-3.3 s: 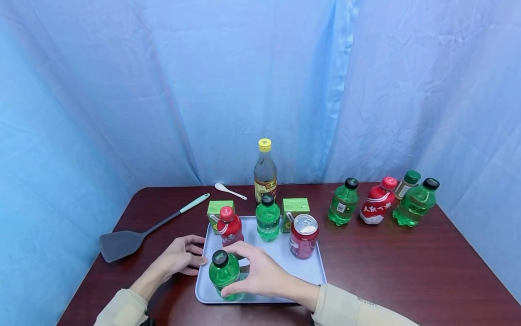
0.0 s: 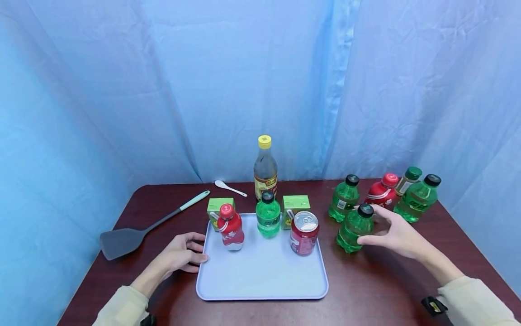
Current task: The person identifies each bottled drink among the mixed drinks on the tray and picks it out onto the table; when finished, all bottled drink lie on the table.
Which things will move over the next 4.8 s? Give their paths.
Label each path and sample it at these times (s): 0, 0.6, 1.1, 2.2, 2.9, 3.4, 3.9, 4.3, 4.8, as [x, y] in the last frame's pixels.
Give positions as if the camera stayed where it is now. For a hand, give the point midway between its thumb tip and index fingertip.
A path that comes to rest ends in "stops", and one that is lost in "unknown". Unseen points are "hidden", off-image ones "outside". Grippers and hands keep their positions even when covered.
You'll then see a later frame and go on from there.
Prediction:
right hand: [362, 222] [363, 222] [363, 223] [376, 195] [333, 188] [286, 196] [246, 215] [235, 220] [231, 219]

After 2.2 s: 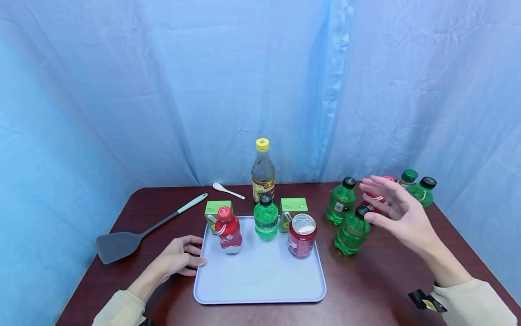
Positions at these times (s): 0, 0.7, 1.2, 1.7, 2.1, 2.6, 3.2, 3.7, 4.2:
red and white drink bottle: [228, 231] [228, 231] [228, 231] [228, 231] [228, 231] [228, 231] [228, 231] [224, 240] [224, 241]
right hand: [372, 198] [330, 191] [283, 199] [244, 218] [233, 222] [229, 222] [229, 227] [225, 240] [224, 241]

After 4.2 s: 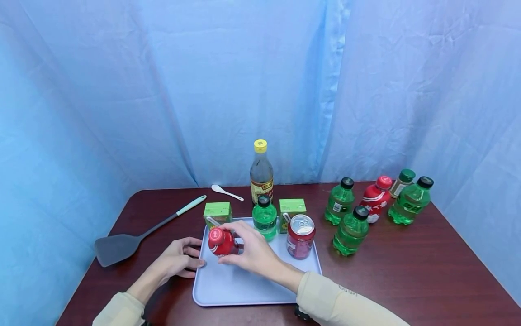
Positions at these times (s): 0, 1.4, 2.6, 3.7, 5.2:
red and white drink bottle: [223, 243] [256, 252] [314, 235] [395, 216] [388, 226]
right hand: [223, 243] [258, 243] [319, 223] [403, 209] [399, 218]

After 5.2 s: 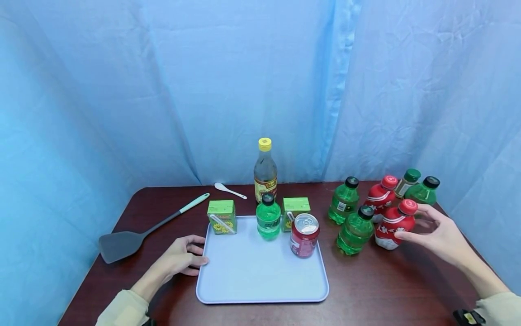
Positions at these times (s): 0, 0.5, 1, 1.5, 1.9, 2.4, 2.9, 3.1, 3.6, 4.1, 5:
right hand: [404, 218] [404, 219] [404, 219] [407, 213] [420, 196] [369, 197] [306, 202] [287, 206] [273, 207] [273, 210] [262, 217]

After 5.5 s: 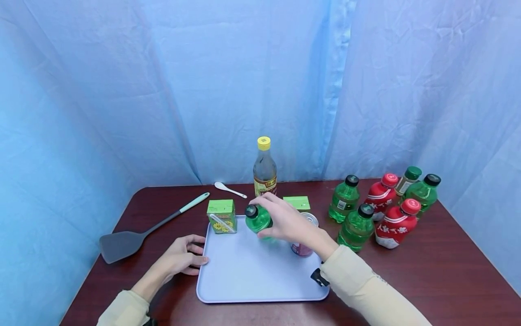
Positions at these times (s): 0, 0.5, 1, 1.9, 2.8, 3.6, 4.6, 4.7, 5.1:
green soda bottle with black cap: [260, 222] [260, 222] [258, 219] [307, 226] [367, 233] [453, 224] [444, 226] stops
right hand: [257, 220] [257, 220] [259, 213] [313, 216] [381, 227] [465, 216] [453, 212] [451, 212] [446, 218]

